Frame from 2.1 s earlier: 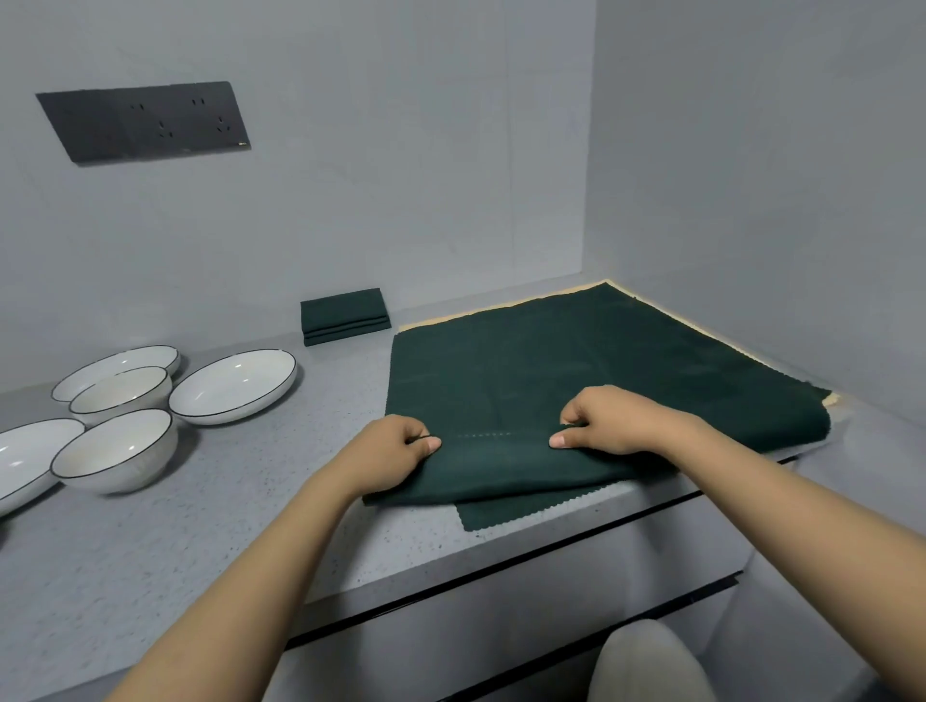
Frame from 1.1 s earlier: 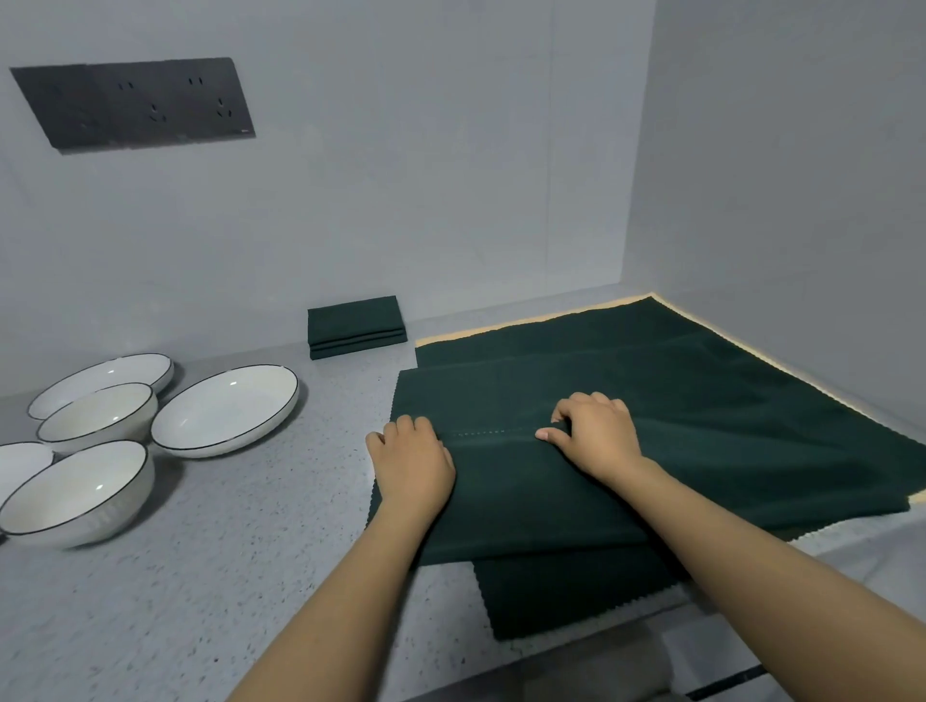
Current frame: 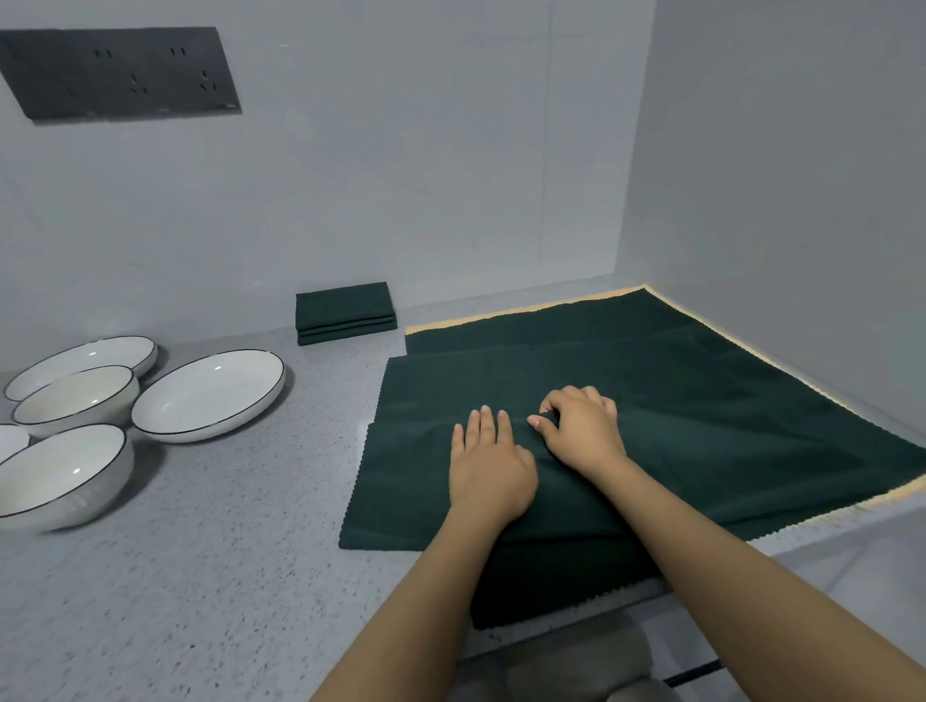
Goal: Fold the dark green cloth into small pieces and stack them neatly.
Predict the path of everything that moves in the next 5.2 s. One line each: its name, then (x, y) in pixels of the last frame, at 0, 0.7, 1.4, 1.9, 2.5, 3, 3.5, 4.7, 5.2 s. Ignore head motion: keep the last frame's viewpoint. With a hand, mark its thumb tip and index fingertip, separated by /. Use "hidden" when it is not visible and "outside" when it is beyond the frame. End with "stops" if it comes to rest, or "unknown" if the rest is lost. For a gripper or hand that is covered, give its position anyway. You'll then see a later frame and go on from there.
dark green cloth: (564, 434) (573, 433) (574, 434) (571, 437) (571, 437) (571, 437) (571, 437) (571, 437) (544, 433)
left hand: (513, 438)/(494, 403) (540, 442)/(514, 403) (541, 441)/(515, 403) (542, 442)/(517, 404) (541, 442)/(515, 403) (543, 444)/(517, 406) (541, 442)/(514, 404) (468, 374)/(463, 364) (482, 344)/(481, 342)
right hand: (530, 407)/(540, 408) (637, 398)/(663, 406) (690, 397)/(715, 398) (646, 397)/(636, 381) (651, 437)/(651, 405) (707, 429)/(715, 400) (563, 437)/(558, 404) (564, 364)/(563, 348) (569, 335)/(567, 336)

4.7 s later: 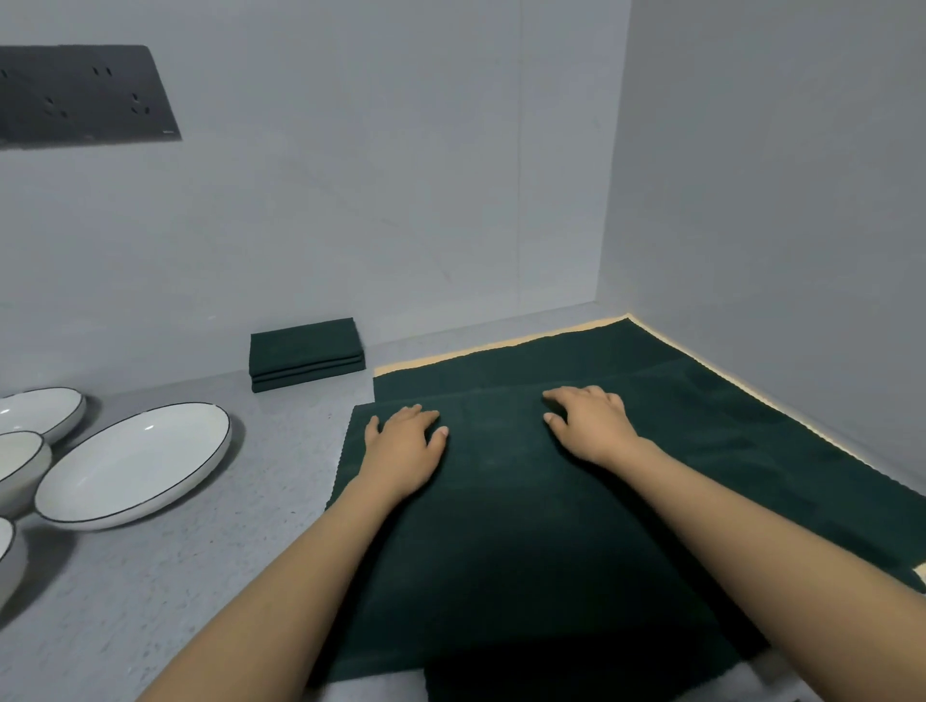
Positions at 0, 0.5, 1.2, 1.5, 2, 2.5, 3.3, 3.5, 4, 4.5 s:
dark green cloth: (535, 492) (527, 481) (547, 502) (566, 534) (572, 545) (570, 548) (585, 536) (583, 537) (577, 542) (577, 542)
left hand: (442, 425)/(436, 412) (458, 385)/(457, 382) (448, 453)/(437, 451) (451, 589)/(450, 604) (449, 631)/(453, 627) (460, 636)/(450, 648) (573, 515)/(549, 467) (574, 519)/(550, 469) (562, 511)/(547, 463) (564, 511)/(548, 463)
right hand: (546, 410)/(544, 391) (550, 373)/(548, 374) (603, 439)/(607, 444) (636, 567)/(642, 566) (662, 602)/(652, 591) (665, 614)/(652, 593) (652, 615)/(625, 597) (649, 597)/(644, 610) (585, 487)/(576, 453) (692, 465)/(711, 435)

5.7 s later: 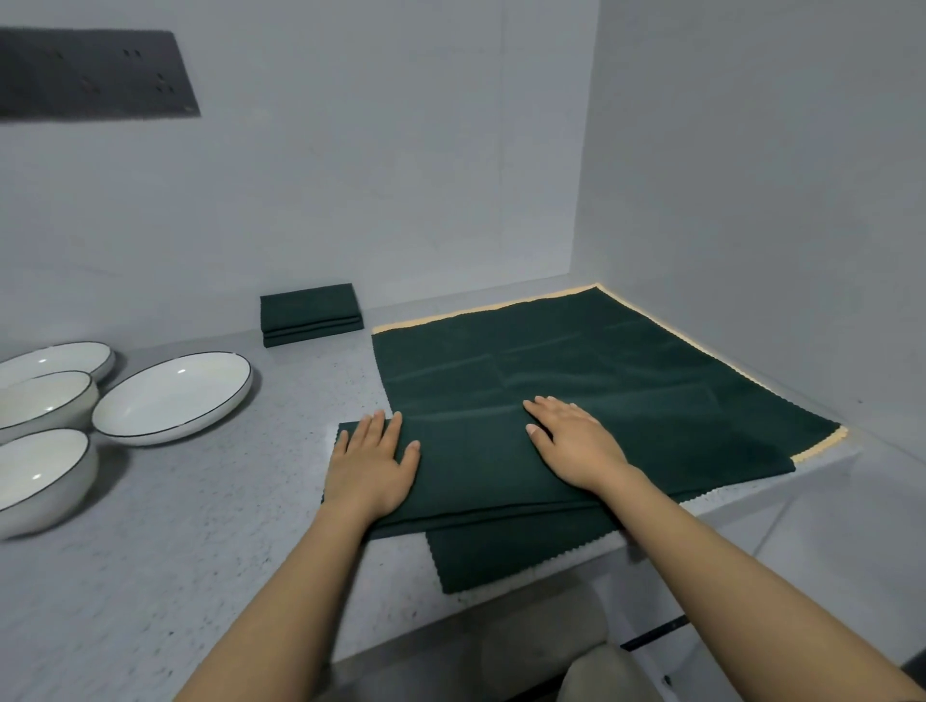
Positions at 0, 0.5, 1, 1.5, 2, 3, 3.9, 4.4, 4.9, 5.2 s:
dark green cloth: (543, 460) (543, 460) (539, 452) (549, 451) (574, 445) (607, 454) (506, 451) (455, 450) (455, 441) (455, 441)
left hand: (412, 438)/(396, 405) (374, 422)/(383, 411) (377, 426)/(357, 423) (379, 394)/(356, 403) (495, 347)/(487, 361) (552, 420)/(552, 395) (435, 425)/(446, 412) (394, 461)/(391, 453) (459, 488)/(452, 437) (462, 483)/(432, 433)
right hand: (531, 421)/(527, 396) (468, 427)/(460, 402) (447, 461)/(449, 402) (465, 511)/(462, 411) (564, 405)/(549, 403) (603, 459)/(587, 442) (551, 427)/(524, 431) (495, 426)/(475, 424) (473, 478)/(467, 432) (472, 477)/(498, 424)

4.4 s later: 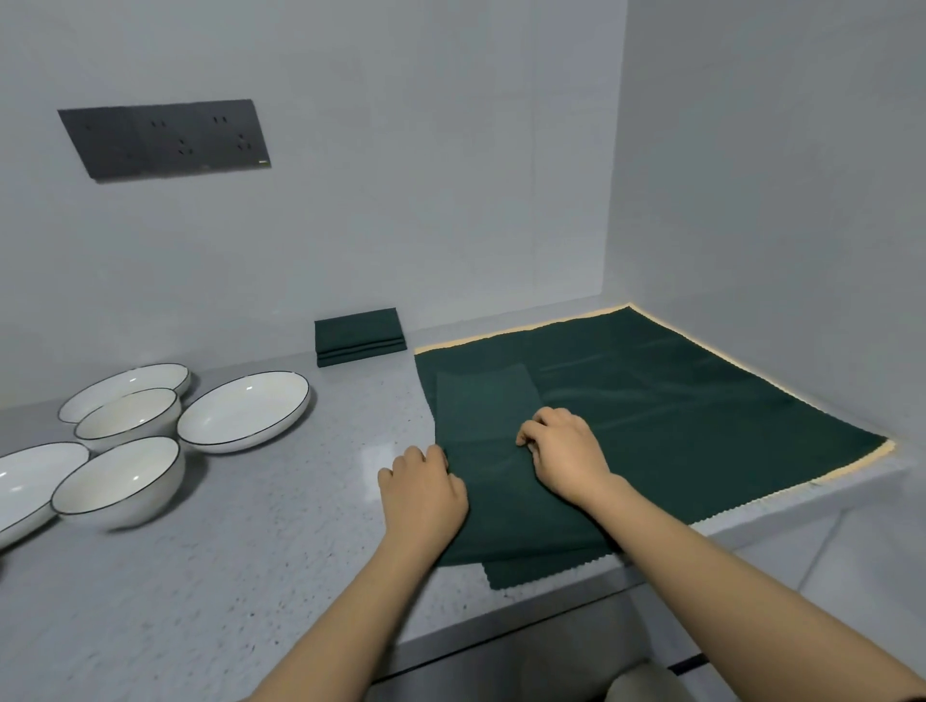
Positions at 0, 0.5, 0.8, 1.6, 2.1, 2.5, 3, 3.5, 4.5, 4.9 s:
dark green cloth: (499, 460) (499, 450) (499, 450) (503, 459) (502, 455) (499, 437) (512, 491) (513, 493) (508, 490) (508, 480)
left hand: (443, 468)/(440, 461) (504, 495)/(496, 448) (507, 490)/(477, 444) (442, 428)/(443, 427) (441, 422)/(440, 430) (426, 405)/(444, 412) (456, 442)/(465, 439) (464, 433)/(468, 416) (485, 468)/(467, 436) (505, 531)/(518, 492)
right hand: (536, 438)/(517, 436) (517, 485)/(510, 443) (515, 485)/(539, 436) (547, 419)/(548, 412) (549, 415)/(552, 415) (562, 382)/(549, 403) (540, 440)/(535, 430) (527, 430)/(522, 412) (526, 463)/(536, 426) (532, 541)/(517, 522)

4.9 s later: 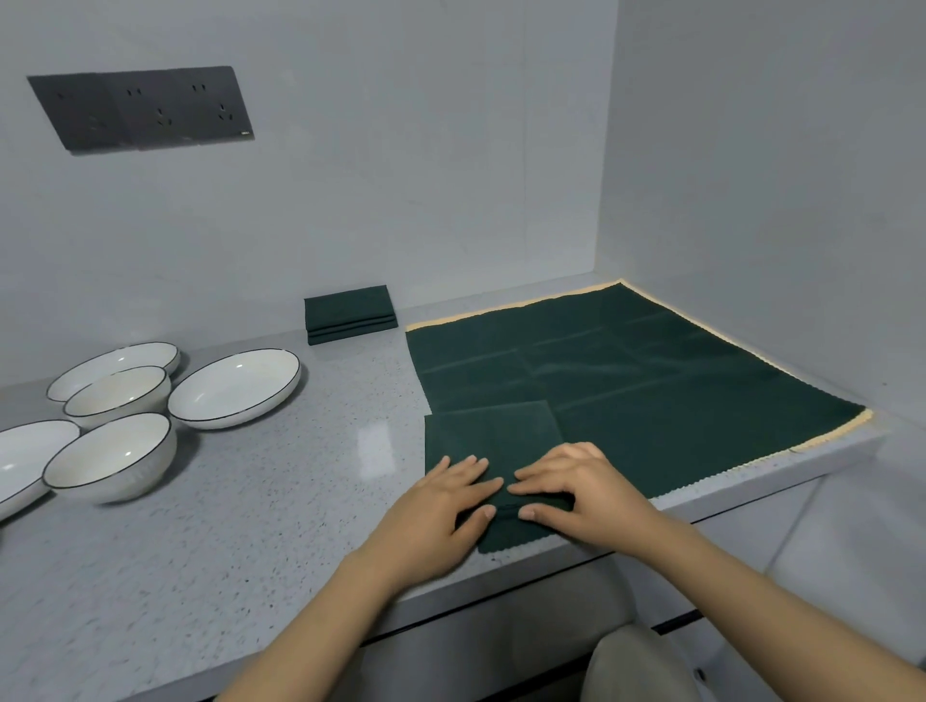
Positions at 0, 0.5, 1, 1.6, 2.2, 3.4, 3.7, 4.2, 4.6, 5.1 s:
dark green cloth: (496, 452) (496, 455) (493, 443) (490, 431) (502, 426) (457, 414) (402, 353) (355, 301) (351, 298) (353, 312)
left hand: (493, 499)/(506, 463) (487, 504)/(506, 469) (457, 460)/(448, 461) (437, 403)/(426, 415) (489, 408)/(490, 390) (405, 407)/(389, 408) (351, 345)/(331, 340) (326, 297)/(310, 295) (329, 299)/(310, 297) (337, 317)/(309, 316)
right hand: (519, 508)/(505, 491) (516, 483)/(510, 481) (532, 448)/(546, 441) (521, 391)/(548, 398) (524, 423)/(525, 414) (500, 384)/(507, 368) (449, 332)/(457, 329) (385, 296)/(391, 284) (370, 294)/(379, 282) (374, 310)/(383, 297)

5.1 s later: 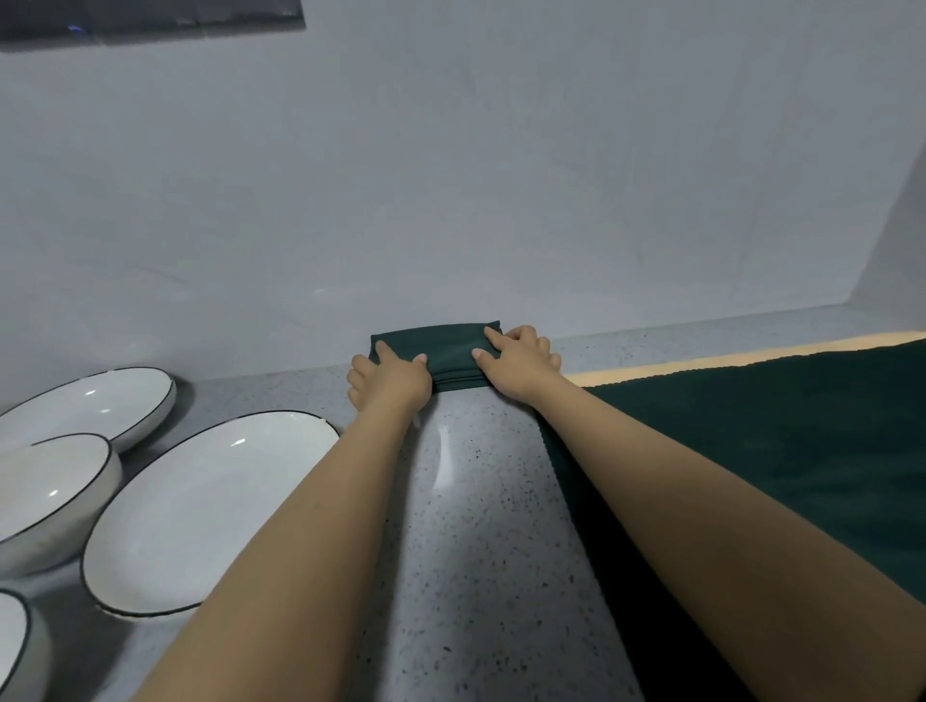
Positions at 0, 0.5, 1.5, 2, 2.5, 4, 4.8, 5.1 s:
dark green cloth: (441, 347) (440, 326) (442, 346) stops
dark green cloth: (781, 470) (781, 470) (781, 470) (781, 470) hidden hidden outside outside
left hand: (415, 351)/(372, 342) (418, 332)/(385, 314) outside/(656, 647) outside unknown
right hand: (476, 345)/(488, 321) (476, 325)/(482, 301) outside/(756, 644) unknown

